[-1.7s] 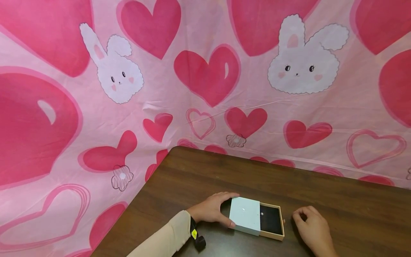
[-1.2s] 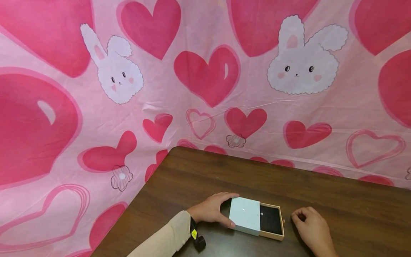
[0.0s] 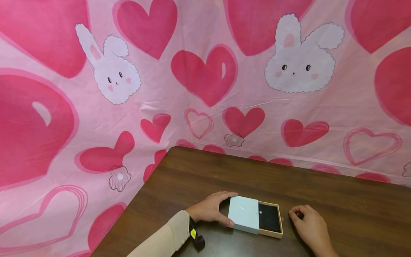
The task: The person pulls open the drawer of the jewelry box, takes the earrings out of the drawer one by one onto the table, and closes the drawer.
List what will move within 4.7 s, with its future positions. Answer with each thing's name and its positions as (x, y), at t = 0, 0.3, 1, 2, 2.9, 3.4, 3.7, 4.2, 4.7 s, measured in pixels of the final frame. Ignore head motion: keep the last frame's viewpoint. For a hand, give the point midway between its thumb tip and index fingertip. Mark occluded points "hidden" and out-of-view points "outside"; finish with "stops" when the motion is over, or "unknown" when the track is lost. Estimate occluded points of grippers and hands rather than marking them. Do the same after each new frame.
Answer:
right hand: (293, 215) (292, 215) (300, 207) (286, 205) (264, 213) (260, 213) stops

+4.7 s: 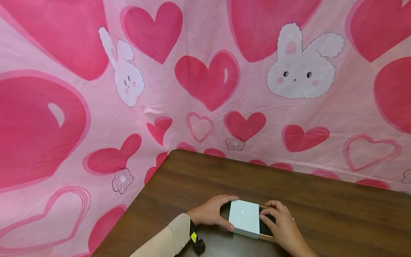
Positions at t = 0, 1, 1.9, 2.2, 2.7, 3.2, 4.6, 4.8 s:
small pearl earring: hidden (265, 211) (275, 211) (278, 211) hidden hidden hidden hidden
right hand: (261, 219) (266, 215) (277, 213) (279, 213) (286, 210) (292, 213) (300, 222) (300, 223)

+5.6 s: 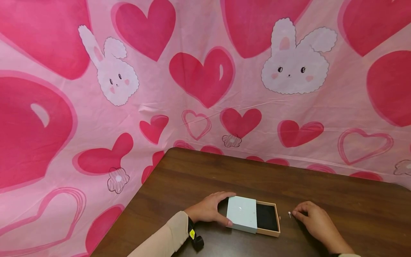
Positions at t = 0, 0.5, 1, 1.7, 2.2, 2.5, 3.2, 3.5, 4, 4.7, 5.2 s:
right hand: (295, 217) (295, 216) (297, 215) (296, 215) (295, 211) (294, 207) (290, 209) (288, 211) (283, 214) (280, 218) (280, 221)

